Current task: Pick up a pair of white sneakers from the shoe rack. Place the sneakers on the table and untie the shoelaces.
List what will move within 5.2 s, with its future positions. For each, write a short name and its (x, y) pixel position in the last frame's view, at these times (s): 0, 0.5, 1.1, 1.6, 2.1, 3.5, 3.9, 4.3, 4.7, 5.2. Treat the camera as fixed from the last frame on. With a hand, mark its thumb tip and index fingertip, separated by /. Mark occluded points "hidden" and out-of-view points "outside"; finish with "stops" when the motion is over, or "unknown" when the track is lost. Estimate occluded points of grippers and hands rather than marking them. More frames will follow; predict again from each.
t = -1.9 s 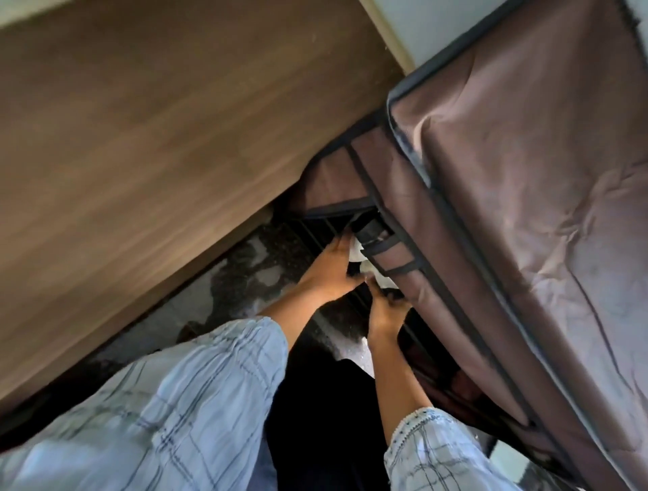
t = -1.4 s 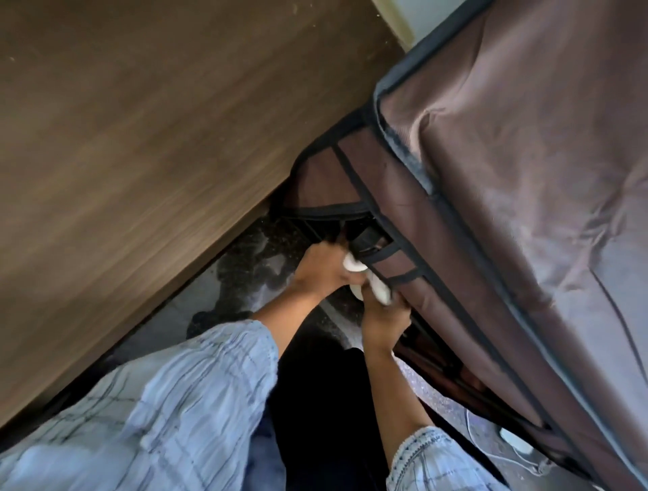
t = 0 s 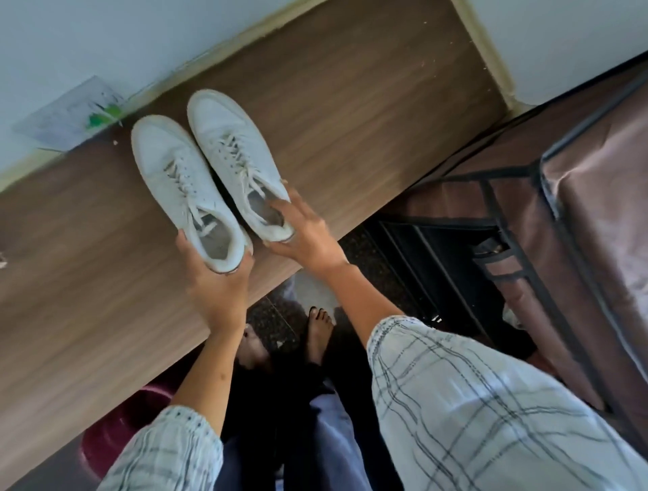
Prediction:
white sneaker: (184, 190) (187, 195) (187, 195) (187, 195) (187, 195) (187, 195) (190, 210) (194, 212) (159, 217) (156, 225)
white sneaker: (239, 162) (244, 166) (244, 166) (244, 166) (244, 166) (244, 166) (252, 177) (251, 173) (238, 221) (196, 242)
small plastic container of laces: (512, 317) (512, 317) (509, 316) (474, 309) (375, 216) (347, 161) stops
left hand: (251, 246)/(183, 227) (305, 293)/(282, 269) (356, 310)/(354, 290) (365, 317)/(369, 306) (359, 246)/(358, 223) (263, 356)/(258, 338) (248, 303)/(218, 274) (247, 269)/(220, 259) (142, 270)/(79, 266) (166, 263)/(68, 264)
right hand: (268, 243)/(268, 200) (378, 275)/(391, 262) (475, 335)/(464, 337) (458, 328)/(456, 324) (384, 241)/(377, 238) (315, 331)/(313, 311) (287, 284)/(284, 253) (266, 254)/(267, 237) (279, 236)/(267, 215) (218, 235)/(215, 200)

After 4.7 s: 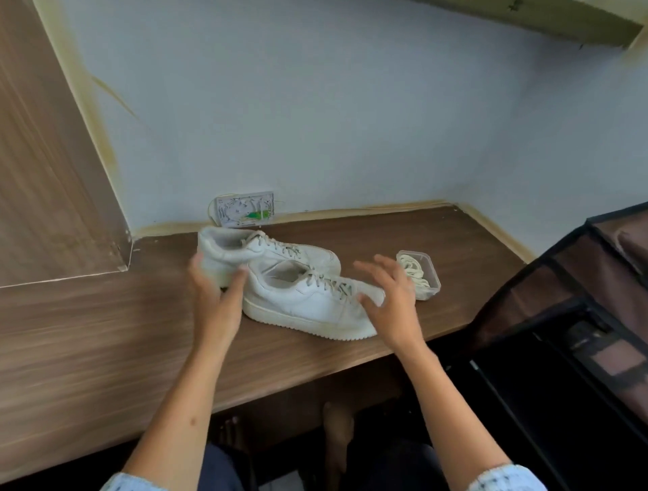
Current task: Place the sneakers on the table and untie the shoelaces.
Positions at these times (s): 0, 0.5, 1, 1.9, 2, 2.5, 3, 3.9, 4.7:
white sneaker: (268, 253) (270, 251) (316, 273) (343, 287) stops
white sneaker: (312, 302) (272, 303) (285, 312) (294, 315) (294, 315) (294, 315) (294, 315) (294, 315) (289, 312)
white shoelace: (326, 284) (326, 284) (326, 284) (268, 287) (269, 289) (298, 295) (284, 279) (347, 265) (293, 292)
left hand: (245, 265)/(205, 249) (260, 274)/(198, 247) (285, 283)/(278, 264) (202, 281)/(181, 271) (212, 279)/(160, 271) (269, 264)/(269, 244) (241, 238)/(251, 256) (273, 272)/(284, 264) (279, 274)/(288, 274)
right hand: (357, 293)/(356, 261) (305, 279)/(314, 254) (310, 310)/(340, 288) (314, 280)/(309, 263) (300, 281)/(295, 263) (306, 277)/(299, 267) (307, 281)/(304, 261) (382, 255)/(373, 249) (273, 321)/(304, 282)

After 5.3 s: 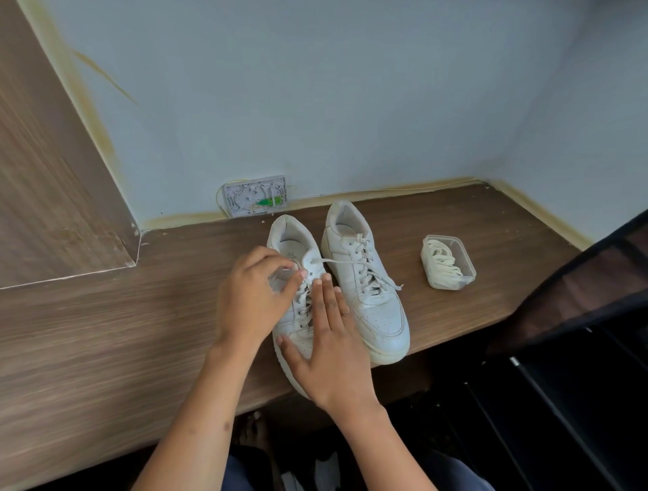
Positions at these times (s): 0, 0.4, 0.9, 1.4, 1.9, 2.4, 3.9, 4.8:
white shoelace: (306, 285) (306, 284) (300, 285) (288, 277) (299, 286) (297, 281) (289, 273) (296, 286)
left hand: (304, 270)/(295, 267) (301, 281)/(298, 281) (297, 278)/(292, 268) (260, 300)/(266, 298) (299, 269)/(293, 267) (270, 244)/(259, 225) (258, 243)/(265, 245) (292, 279)/(283, 227)
right hand: (280, 331)/(320, 276) (282, 328)/(322, 276) (275, 325)/(319, 271) (277, 317)/(326, 273) (275, 319)/(322, 275) (275, 320)/(322, 271) (272, 318)/(321, 269) (303, 284)/(312, 264)

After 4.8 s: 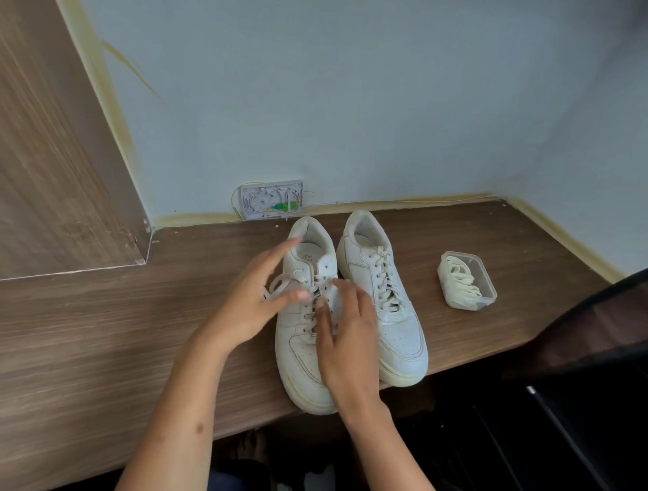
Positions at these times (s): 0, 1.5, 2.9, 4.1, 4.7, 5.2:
white shoelace: (314, 299) (315, 306) (314, 301) (329, 299) (325, 294) (319, 295)
left hand: (311, 291)/(304, 236) (322, 325)/(318, 259) (325, 324)/(316, 259) (331, 326)/(320, 258) (330, 326)/(319, 269) (329, 324)/(321, 265)
right hand: (322, 297)/(332, 276) (319, 279)/(316, 265) (322, 286)/(309, 267) (367, 284)/(347, 260) (336, 290)/(327, 281) (322, 290)/(312, 279)

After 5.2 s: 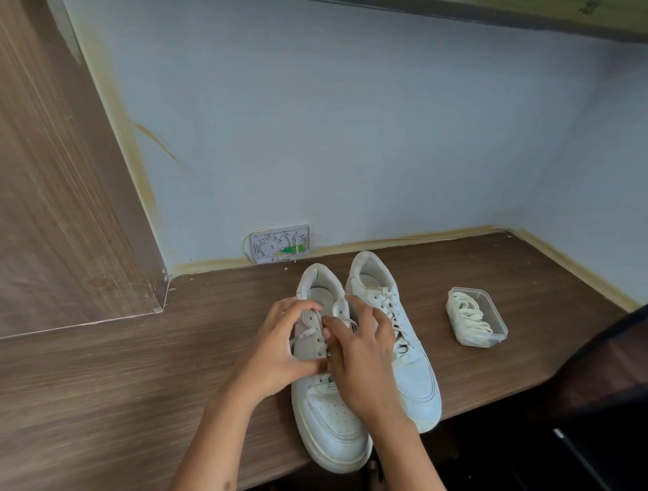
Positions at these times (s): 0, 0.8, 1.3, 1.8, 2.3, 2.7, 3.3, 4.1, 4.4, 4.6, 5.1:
white shoelace: (326, 339) (327, 343) (334, 342) (342, 329) (340, 343) (335, 344) (332, 343) (323, 341) (315, 334) (318, 337) (312, 337)
left hand: (337, 368)/(327, 309) (334, 366)/(327, 309) (340, 369)/(327, 309) (339, 367)/(325, 308) (329, 318)/(331, 314) (336, 332)/(337, 334) (332, 339)/(325, 327) (318, 330)/(315, 323) (256, 318)/(263, 306) (246, 309)/(244, 302) (251, 297)/(255, 295)
right hand: (329, 333)/(319, 322) (331, 335)/(320, 328) (391, 304)/(384, 290) (380, 318)/(371, 309) (366, 361)/(369, 334) (302, 390)/(349, 344) (299, 387)/(345, 338) (299, 382)/(343, 335) stops

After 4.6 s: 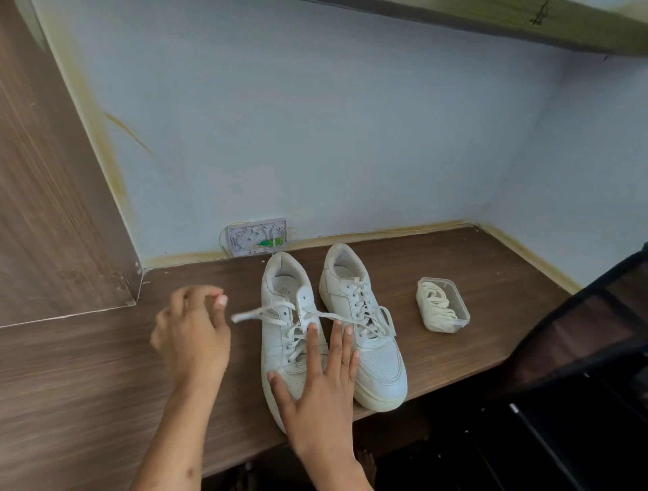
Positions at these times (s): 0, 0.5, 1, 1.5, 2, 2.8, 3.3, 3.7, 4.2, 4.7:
white shoelace: (292, 324) (285, 324) (294, 328) (305, 320) (308, 319) (296, 321) (293, 319) (294, 324) (278, 315) (296, 322)
left hand: (221, 299)/(219, 292) (226, 286)/(229, 285) (280, 310)/(283, 301) (295, 319)/(275, 294) (297, 329)/(289, 319) (296, 322)/(283, 318) (278, 318)/(270, 317) (282, 315)/(275, 306) (219, 288)/(214, 290) (287, 309)/(289, 307)
right hand: (272, 366)/(314, 321) (271, 366)/(314, 321) (269, 372)/(315, 316) (272, 384)/(318, 314) (262, 374)/(328, 316) (265, 369)/(332, 316) (265, 371)/(333, 316) (264, 369)/(332, 316) stops

